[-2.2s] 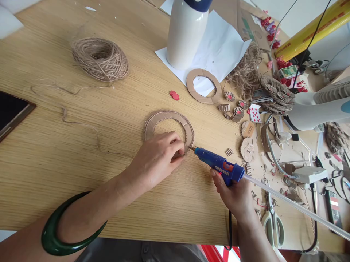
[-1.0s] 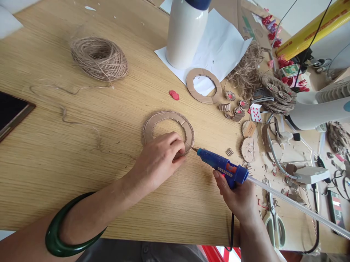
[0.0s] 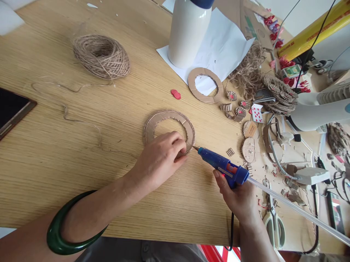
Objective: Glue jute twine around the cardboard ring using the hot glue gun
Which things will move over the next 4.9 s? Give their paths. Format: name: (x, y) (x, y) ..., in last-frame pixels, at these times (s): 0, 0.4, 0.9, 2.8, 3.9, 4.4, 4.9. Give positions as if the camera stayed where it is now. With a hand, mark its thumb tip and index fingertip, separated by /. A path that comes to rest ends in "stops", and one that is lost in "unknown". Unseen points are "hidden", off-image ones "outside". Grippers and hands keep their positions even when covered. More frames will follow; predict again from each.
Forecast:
blue hot glue gun: (225, 166) (222, 170) (224, 167) hidden (234, 152) (242, 145) (239, 146)
left hand: (182, 153)/(182, 156) (183, 153)/(182, 155) (183, 153)/(182, 155) (183, 154)/(182, 156) (164, 108)/(166, 121) (165, 112)/(168, 123) outside

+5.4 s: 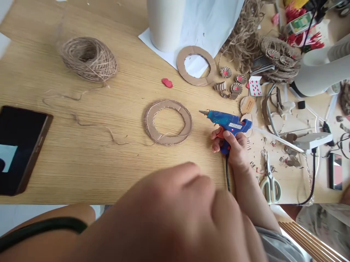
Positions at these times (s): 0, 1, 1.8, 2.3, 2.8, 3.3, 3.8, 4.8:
blue hot glue gun: (230, 124) (217, 127) (212, 134) stops
cardboard ring edged with twine: (168, 122) (162, 118) (161, 117) (160, 116) stops
left hand: (213, 194)/(217, 202) (181, 134)/(178, 115) (181, 132)/(178, 123) (180, 130)/(178, 123) (180, 129)/(178, 123) (181, 129)/(181, 127) (181, 129)/(181, 127) (180, 130)/(180, 130)
right hand: (225, 132)/(218, 137) (208, 133)/(206, 142) (205, 138)/(207, 146) (202, 138)/(203, 141) (204, 140)/(206, 146) (202, 137)/(206, 147) stops

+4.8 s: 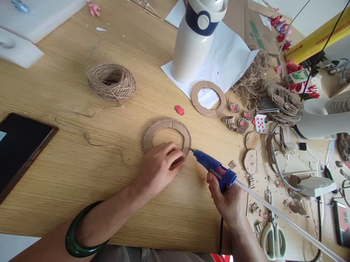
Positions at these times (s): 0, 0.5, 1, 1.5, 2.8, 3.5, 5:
left hand: (183, 158)/(184, 159) (186, 159)/(186, 154) (178, 160)/(177, 153) (180, 159)/(179, 153) (181, 159)/(185, 157) (181, 161)/(183, 159) (179, 162)/(181, 156)
right hand: (208, 173)/(209, 183) (211, 173)/(211, 182) (212, 175)/(212, 186) (208, 174)/(209, 184) (211, 173)/(212, 186) (209, 174)/(210, 185) (212, 177)/(216, 191)

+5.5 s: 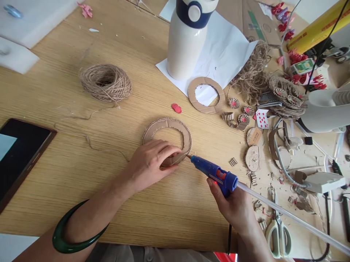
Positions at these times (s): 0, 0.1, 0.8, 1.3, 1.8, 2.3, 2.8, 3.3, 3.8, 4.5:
blue hot glue gun: (215, 173) (215, 173) (223, 172) (217, 169) (217, 170) (214, 172) (225, 167) (224, 155) (254, 148) (227, 154)
cardboard ring edged with twine: (167, 141) (167, 141) (167, 141) (166, 141) (167, 141) (167, 141) (167, 140) (167, 142) (166, 148) (165, 150)
left hand: (178, 160)/(181, 153) (178, 160)/(181, 153) (178, 160)/(182, 152) (177, 160)/(182, 156) (178, 160)/(184, 157) (179, 161)/(182, 157) (180, 161)/(181, 157) (179, 162)/(182, 154) (168, 147)/(174, 147) (165, 167)/(170, 158)
right hand: (208, 177)/(210, 182) (209, 177)/(210, 183) (213, 176)/(219, 191) (208, 173)/(211, 185) (211, 173)/(211, 180) (208, 177)/(208, 181) (217, 171)/(218, 184) (220, 160)/(209, 169) (250, 153)/(234, 159) (222, 157)/(211, 167)

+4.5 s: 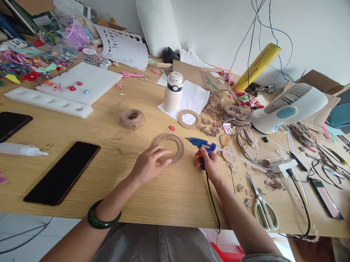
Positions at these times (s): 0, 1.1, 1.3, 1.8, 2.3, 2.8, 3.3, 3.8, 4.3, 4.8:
blue hot glue gun: (203, 146) (201, 159) (201, 159) (200, 160) (199, 163) (204, 161) (200, 160) stops
left hand: (168, 159)/(171, 154) (177, 161)/(176, 155) (176, 161)/(176, 155) (176, 161)/(176, 155) (176, 161)/(176, 155) (176, 160)/(175, 155) (177, 159)/(179, 158) stops
right hand: (200, 146)/(197, 158) (197, 162)/(201, 169) (197, 162)/(200, 169) (195, 163)/(197, 166) (195, 166)/(197, 171) (198, 163)/(200, 168) (196, 163)/(198, 170) (196, 164)/(200, 172) (195, 163)/(199, 171) (196, 164)/(197, 170)

